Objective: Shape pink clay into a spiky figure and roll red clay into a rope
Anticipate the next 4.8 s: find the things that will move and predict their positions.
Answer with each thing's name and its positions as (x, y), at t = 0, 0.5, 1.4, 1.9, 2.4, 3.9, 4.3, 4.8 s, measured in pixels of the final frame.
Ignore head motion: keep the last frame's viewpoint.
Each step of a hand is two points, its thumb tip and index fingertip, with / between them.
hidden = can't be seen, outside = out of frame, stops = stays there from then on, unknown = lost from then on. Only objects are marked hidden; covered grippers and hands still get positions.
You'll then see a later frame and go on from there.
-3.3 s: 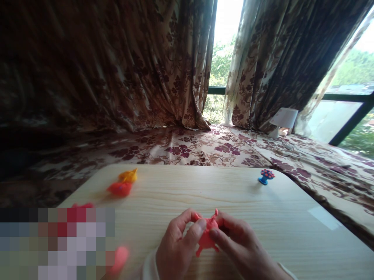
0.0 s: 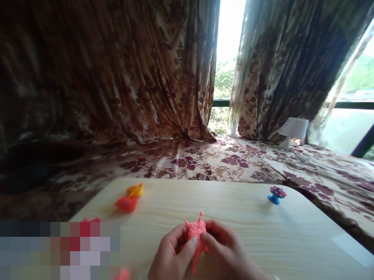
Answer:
pink spiky clay figure: (197, 234) (199, 234) (195, 236) (197, 231) (194, 238) (198, 228) (204, 237) (205, 249)
left hand: (203, 234)/(205, 237) (204, 241)/(208, 237) (201, 234)/(203, 235) (194, 226)/(198, 225) (186, 227)/(189, 227) (200, 238)/(193, 229) (207, 248)/(202, 237) (206, 245)/(212, 243)
right hand: (200, 233)/(195, 234) (202, 231)/(196, 229) (201, 242)/(192, 231) (200, 238)/(193, 232) (219, 239)/(218, 254) (217, 246)/(210, 239) (214, 252)/(210, 258) (221, 253)/(215, 256)

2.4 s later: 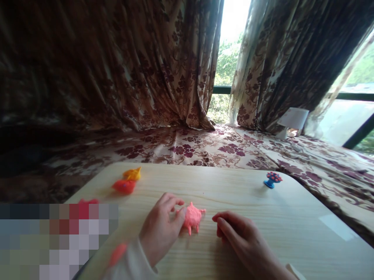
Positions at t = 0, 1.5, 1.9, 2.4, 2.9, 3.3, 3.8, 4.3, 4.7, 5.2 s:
pink spiky clay figure: (192, 217) (197, 208) (202, 216) (203, 226) (204, 229) (205, 233) (203, 223) (206, 226) stops
left hand: (185, 207)/(187, 207) (198, 217)/(192, 209) (206, 225)/(201, 216) (205, 222)/(210, 221) (205, 221)/(212, 225) (206, 222)/(212, 229) (203, 224)/(207, 219) (210, 230)/(209, 224) (212, 234)/(211, 226) (207, 227)/(208, 223)
right hand: (217, 218)/(215, 231) (214, 224)/(208, 218) (211, 229)/(207, 234) (218, 229)/(213, 232) (218, 231)/(216, 227) (222, 236)/(213, 231) (223, 221)/(217, 213) (215, 227)/(212, 237) (214, 228)/(209, 232) (218, 221)/(218, 230)

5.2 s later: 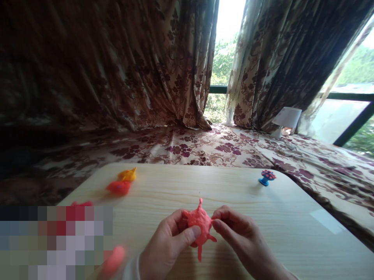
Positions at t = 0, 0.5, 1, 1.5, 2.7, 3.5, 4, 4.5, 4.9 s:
pink spiky clay figure: (200, 225) (201, 226) (201, 232) (201, 233) (204, 239) (204, 232) (209, 233) stops
left hand: (202, 226)/(203, 222) (203, 228)/(204, 224) (202, 230)/(209, 226) (203, 231)/(210, 227) (211, 248)/(211, 241) (199, 220)/(199, 229) (192, 216)/(195, 219) (195, 219)/(197, 223) (190, 215)/(196, 221)
right hand: (213, 220)/(213, 229) (213, 221)/(214, 231) (217, 214)/(210, 214) (215, 215)/(213, 228) (212, 222)/(210, 231) (210, 223)/(210, 237) (214, 222)/(215, 238) (216, 221)/(213, 228) (217, 221)/(213, 227)

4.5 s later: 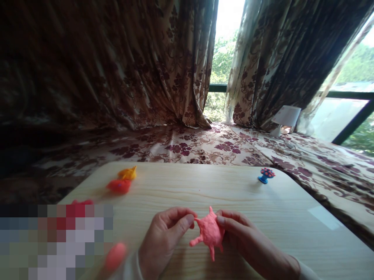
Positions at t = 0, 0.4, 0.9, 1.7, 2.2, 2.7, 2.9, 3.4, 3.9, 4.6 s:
pink spiky clay figure: (211, 231) (211, 231) (208, 238) (207, 239) (208, 222) (209, 220) (209, 219) (210, 220) (206, 215) (202, 219)
left hand: (195, 216)/(197, 219) (190, 212)/(196, 218) (192, 212)/(184, 233) (193, 213)/(184, 238) (189, 208)/(193, 233) (189, 210)/(187, 234) (188, 210)/(187, 231) (192, 223)/(196, 223) (195, 215)/(202, 221) (198, 217)/(199, 217)
right hand: (216, 217)/(213, 224) (216, 217)/(213, 224) (212, 222)/(213, 239) (211, 224)/(211, 240) (214, 214)/(212, 229) (216, 210)/(217, 227) (216, 210)/(217, 227) (216, 209)/(214, 224) (212, 214)/(210, 225) (207, 222)/(207, 234)

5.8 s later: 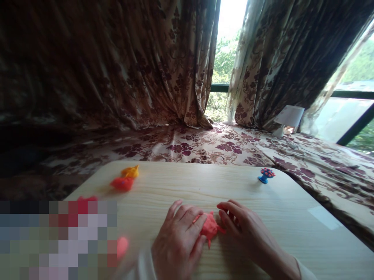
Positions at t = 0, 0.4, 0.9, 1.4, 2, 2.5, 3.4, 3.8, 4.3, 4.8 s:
pink spiky clay figure: (209, 226) (209, 226) (205, 226) (205, 226) (205, 225) (205, 215) (198, 226) (200, 231) (200, 231) (200, 224)
left hand: (203, 234)/(212, 222) (208, 240)/(215, 232) (188, 220)/(201, 212) (181, 215)/(193, 211) (183, 216)/(194, 215) (189, 212)/(192, 219) (193, 214)/(202, 215) (196, 217)/(203, 225) (201, 223)/(204, 225) (204, 217)/(207, 221)
right hand: (220, 211)/(215, 212) (221, 212)/(215, 213) (219, 227)/(205, 235) (221, 222)/(204, 223) (211, 234)/(198, 220) (215, 226)/(208, 214) (212, 218)/(204, 216) (214, 216)/(209, 214) (211, 221)/(207, 220) (210, 219)/(212, 234)

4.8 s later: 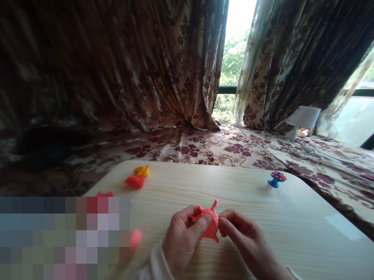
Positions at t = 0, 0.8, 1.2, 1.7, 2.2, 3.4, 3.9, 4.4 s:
pink spiky clay figure: (209, 223) (211, 214) (198, 208) (199, 208) (198, 209) (196, 210) (197, 209) (200, 212)
left hand: (213, 216)/(215, 220) (214, 205)/(213, 208) (197, 201)/(200, 204) (202, 203)/(202, 204) (199, 202)/(201, 203) (196, 201)/(197, 203) (197, 201)/(198, 204) (201, 206)/(202, 208)
right hand: (218, 219)/(221, 234) (226, 211)/(216, 209) (206, 204)/(204, 211) (207, 204)/(206, 215) (210, 201)/(204, 206) (206, 208)/(207, 208) (210, 206)/(207, 199) (206, 206)/(203, 213)

